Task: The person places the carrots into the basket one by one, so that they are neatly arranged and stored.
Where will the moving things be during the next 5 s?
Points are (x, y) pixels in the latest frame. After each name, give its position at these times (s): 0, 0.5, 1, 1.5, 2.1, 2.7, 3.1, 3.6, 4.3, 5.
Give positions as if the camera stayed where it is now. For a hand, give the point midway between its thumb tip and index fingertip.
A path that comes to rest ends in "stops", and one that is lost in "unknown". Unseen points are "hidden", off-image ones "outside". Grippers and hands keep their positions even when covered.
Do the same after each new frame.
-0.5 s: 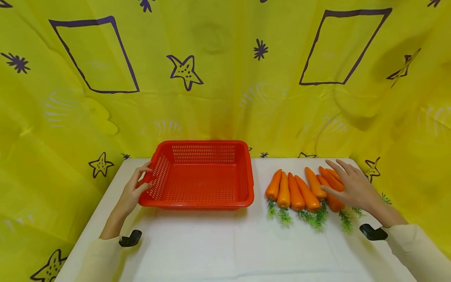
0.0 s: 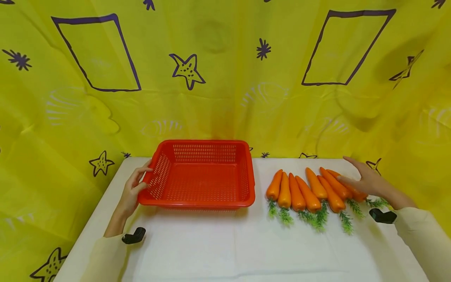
orange carrot with green top: (350, 186) (350, 186) (350, 186) (349, 186) (351, 180) (349, 167) (337, 158) (307, 149) (245, 149) (191, 168)
right hand: (346, 168) (349, 172) (350, 179) (344, 182) (348, 177) (345, 163) (335, 153) (305, 142) (241, 143) (187, 162)

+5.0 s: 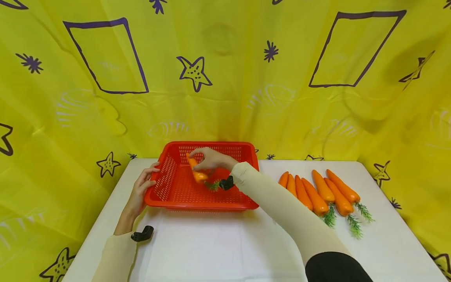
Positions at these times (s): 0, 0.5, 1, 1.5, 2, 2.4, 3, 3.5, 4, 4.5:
orange carrot with green top: (197, 170) (185, 180) (177, 182) stops
right hand: (193, 164) (181, 175) (177, 176) (176, 176) (178, 175) (183, 169) (199, 165) (229, 164) (284, 160) (335, 160)

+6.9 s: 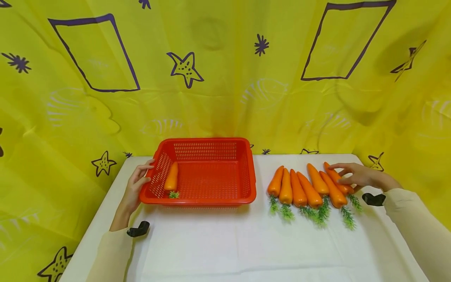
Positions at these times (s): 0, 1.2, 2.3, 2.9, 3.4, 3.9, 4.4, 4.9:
orange carrot with green top: (339, 179) (342, 167) (274, 141) (221, 150) (192, 166) (184, 177) stops
right hand: (337, 176) (343, 162) (275, 135) (219, 145) (190, 161) (181, 172) stops

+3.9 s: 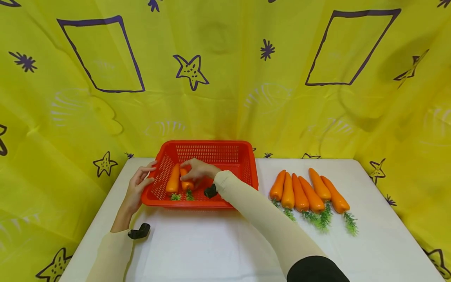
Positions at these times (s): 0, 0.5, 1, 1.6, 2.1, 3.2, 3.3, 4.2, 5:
right hand: (183, 174) (182, 176) (182, 176) (186, 175) (192, 175) (247, 167) (255, 167) (322, 168) (332, 179)

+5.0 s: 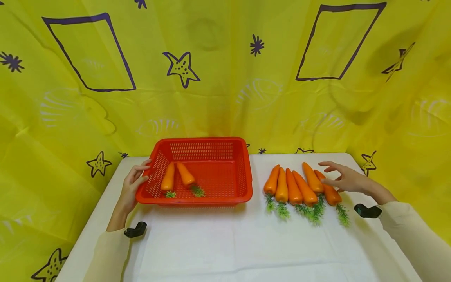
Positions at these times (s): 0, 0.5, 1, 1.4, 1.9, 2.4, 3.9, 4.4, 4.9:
orange carrot with green top: (329, 190) (329, 190) (328, 189) (328, 189) (330, 188) (332, 175) (284, 140) (244, 140) (214, 152)
right hand: (324, 173) (326, 183) (325, 183) (325, 183) (327, 182) (331, 170) (286, 137) (243, 135) (211, 148)

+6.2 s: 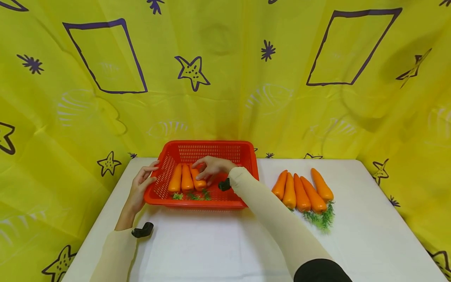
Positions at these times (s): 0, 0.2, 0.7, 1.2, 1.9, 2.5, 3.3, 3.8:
right hand: (196, 174) (196, 175) (196, 174) (200, 176) (217, 160) (244, 152) (288, 152) (310, 155)

